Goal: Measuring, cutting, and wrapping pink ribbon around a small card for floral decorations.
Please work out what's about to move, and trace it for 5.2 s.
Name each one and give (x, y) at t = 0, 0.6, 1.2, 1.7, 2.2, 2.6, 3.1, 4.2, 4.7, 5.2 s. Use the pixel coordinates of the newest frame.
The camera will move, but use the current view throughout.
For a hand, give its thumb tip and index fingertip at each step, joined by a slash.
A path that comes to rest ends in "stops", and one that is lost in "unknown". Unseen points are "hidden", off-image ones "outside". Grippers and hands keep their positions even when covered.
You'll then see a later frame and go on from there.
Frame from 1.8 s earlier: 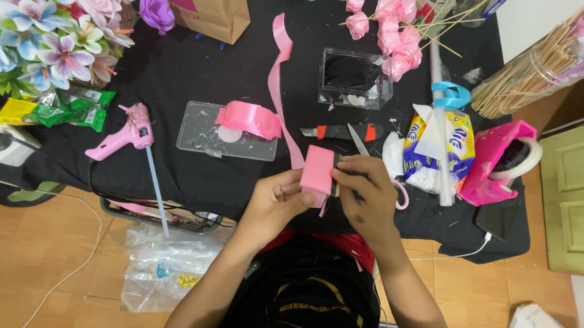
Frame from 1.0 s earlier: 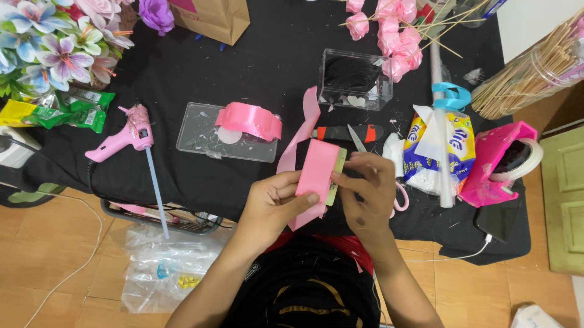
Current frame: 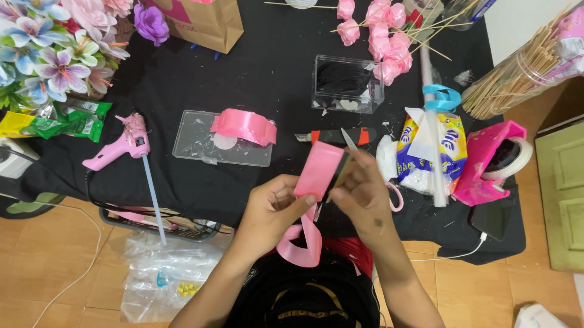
pink satin ribbon strip: (317, 175) (316, 180) (321, 174) (311, 185) (362, 225) (385, 211) (353, 196) (350, 208) (348, 194) (356, 187)
small yellow-green card: (339, 173) (337, 192) (345, 176) (331, 189) (375, 236) (400, 222) (376, 199) (370, 226) (367, 215) (374, 201)
left hand: (315, 199)/(316, 186) (313, 210)/(320, 185) (316, 194)/(329, 184) (315, 206)/(317, 188) (365, 275)/(364, 222) (337, 240)/(364, 248) (345, 221)/(354, 221) (361, 258)/(355, 227) (344, 210)/(347, 188) (331, 201)/(339, 210)
right hand: (333, 191)/(347, 154) (339, 174)/(328, 177) (326, 190)/(325, 177) (338, 182)/(324, 184) (379, 219)/(359, 200) (406, 208)/(381, 186) (365, 189)/(357, 201) (358, 208)/(361, 212) (352, 199)/(358, 200) (369, 187)/(365, 199)

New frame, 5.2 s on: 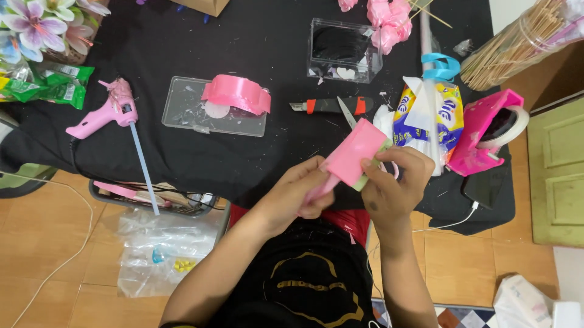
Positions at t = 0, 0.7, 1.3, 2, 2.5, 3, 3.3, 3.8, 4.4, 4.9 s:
pink satin ribbon strip: (354, 153) (347, 153) (351, 150) (297, 178) (221, 199) (268, 190) (313, 175) (354, 174) (346, 169) (368, 179)
small yellow-green card: (372, 167) (365, 161) (377, 151) (312, 154) (294, 160) (275, 167) (331, 157) (377, 155) (366, 160) (385, 179)
left hand: (328, 167)/(336, 177) (339, 173)/(338, 178) (336, 179)/(330, 145) (289, 156)/(304, 147) (196, 164)/(204, 146) (253, 157)/(263, 152) (309, 130)/(313, 140) (371, 161)/(380, 145) (362, 163)/(376, 147) (389, 162)/(399, 168)
right hand: (367, 152)/(363, 165) (372, 152)/(366, 158) (357, 155)/(362, 140) (310, 179)/(295, 162) unknown

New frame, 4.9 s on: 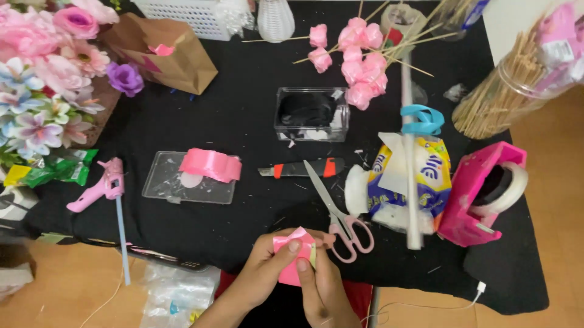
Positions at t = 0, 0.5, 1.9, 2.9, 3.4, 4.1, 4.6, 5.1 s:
pink satin ribbon strip: (292, 255) (339, 265) (282, 226) (219, 257) (210, 230) (190, 247) (176, 234) (191, 237)
small yellow-green card: (312, 255) (360, 262) hidden hidden hidden (206, 257) (194, 235) (209, 241)
pink-handled scissors: (334, 211) (334, 211) (334, 211) (331, 214) (358, 230) (255, 325) outside (244, 315)
left hand: (301, 240)/(327, 243) (378, 256)/(385, 256) unknown
right hand: (301, 255)/(287, 235) (343, 269)/(336, 243) (295, 236)/(292, 208) (327, 251)/(328, 222) (357, 267)/(357, 233) outside outside outside/(236, 327)

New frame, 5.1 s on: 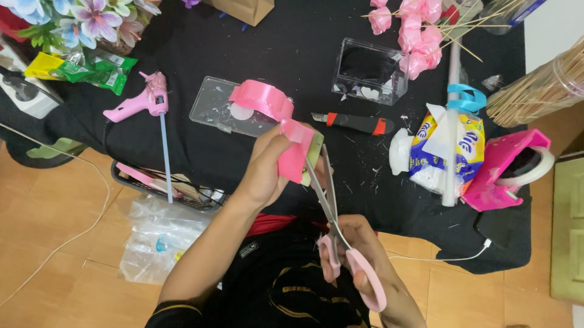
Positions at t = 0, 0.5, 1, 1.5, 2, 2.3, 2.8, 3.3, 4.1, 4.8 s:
pink satin ribbon strip: (295, 150) (316, 176) (320, 191) (326, 191) (336, 199) (339, 201) (351, 199) (343, 203) stops
small yellow-green card: (312, 157) (312, 196) (305, 213) (308, 210) (318, 216) (320, 217) (332, 216) (325, 217) stops
pink-handled scissors: (333, 226) (367, 229) (356, 256) (357, 249) (356, 257) (354, 256) (364, 255) (356, 254) (360, 248) (351, 246)
left hand: (298, 136)/(316, 141) (324, 172)/(326, 189) (328, 192)/(338, 212) (332, 195)/(322, 218) (344, 204)/(331, 226) (346, 206)/(332, 227) (356, 204)/(341, 229) (349, 207)/(335, 229) (355, 207)/(336, 225) (350, 208)/(327, 220)
right hand: (359, 270)/(329, 234) (412, 255)/(349, 240) (388, 284)/(328, 254) (378, 281)/(344, 272) (372, 298)/(341, 278) (371, 295)/(340, 280) (400, 293)/(339, 267) (378, 289)/(342, 272) (398, 282)/(343, 266) (380, 281)/(336, 261)

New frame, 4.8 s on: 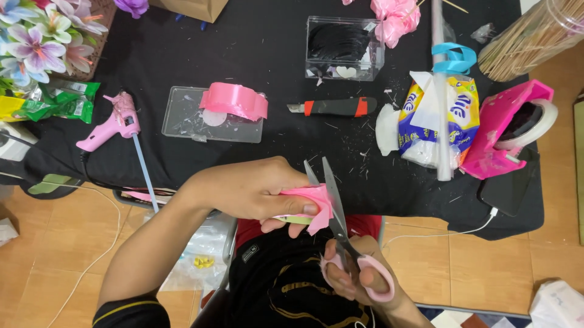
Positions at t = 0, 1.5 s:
pink satin ribbon strip: (311, 203) (328, 172)
small yellow-green card: (294, 220) (349, 173)
pink-handled scissors: (342, 239) (378, 178)
left hand: (315, 212)/(297, 226) (332, 160)/(352, 155)
right hand: (368, 276)/(325, 258) (335, 188)/(358, 174)

